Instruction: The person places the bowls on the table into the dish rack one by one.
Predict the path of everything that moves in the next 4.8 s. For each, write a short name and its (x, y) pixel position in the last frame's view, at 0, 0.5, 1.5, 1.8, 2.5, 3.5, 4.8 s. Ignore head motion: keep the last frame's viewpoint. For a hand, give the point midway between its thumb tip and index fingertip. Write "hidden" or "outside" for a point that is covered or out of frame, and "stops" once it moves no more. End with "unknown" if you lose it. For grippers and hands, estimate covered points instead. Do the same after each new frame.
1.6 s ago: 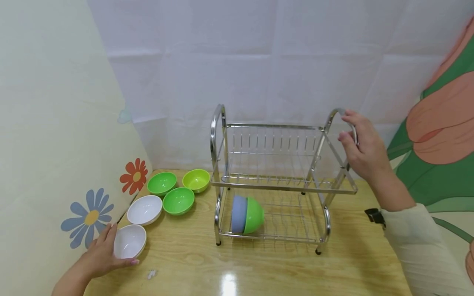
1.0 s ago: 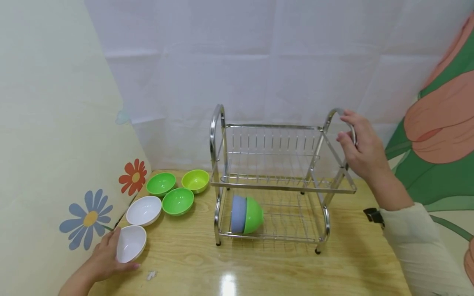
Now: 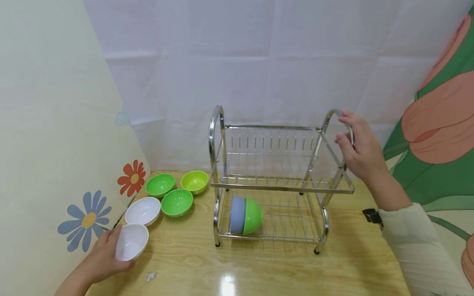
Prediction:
white plastic bowl: (131, 243) (145, 233) (178, 215) (185, 214) (209, 215) (255, 222) (278, 211)
left hand: (127, 246) (142, 236) (178, 217) (186, 215) (211, 217) (254, 225) (237, 205)
right hand: (344, 125) (344, 126) (344, 124) (345, 123) (352, 134) (267, 208) (288, 192)

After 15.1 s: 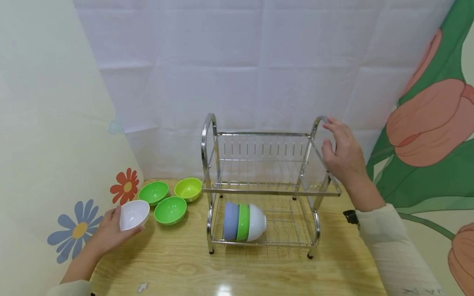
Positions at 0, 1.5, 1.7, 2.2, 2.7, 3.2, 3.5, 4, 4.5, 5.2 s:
white plastic bowl: (133, 215) (179, 215) (191, 219) (217, 222) (241, 219) (249, 219) (252, 219) (256, 220) (262, 219) (278, 218)
left hand: (128, 217) (179, 218) (191, 222) (218, 224) (242, 222) (250, 222) (252, 223) (254, 225) (242, 223) (204, 202)
right hand: (330, 131) (321, 180) (303, 206) (260, 213) (257, 207) (260, 206) (261, 206) (264, 205) (270, 204) (285, 202)

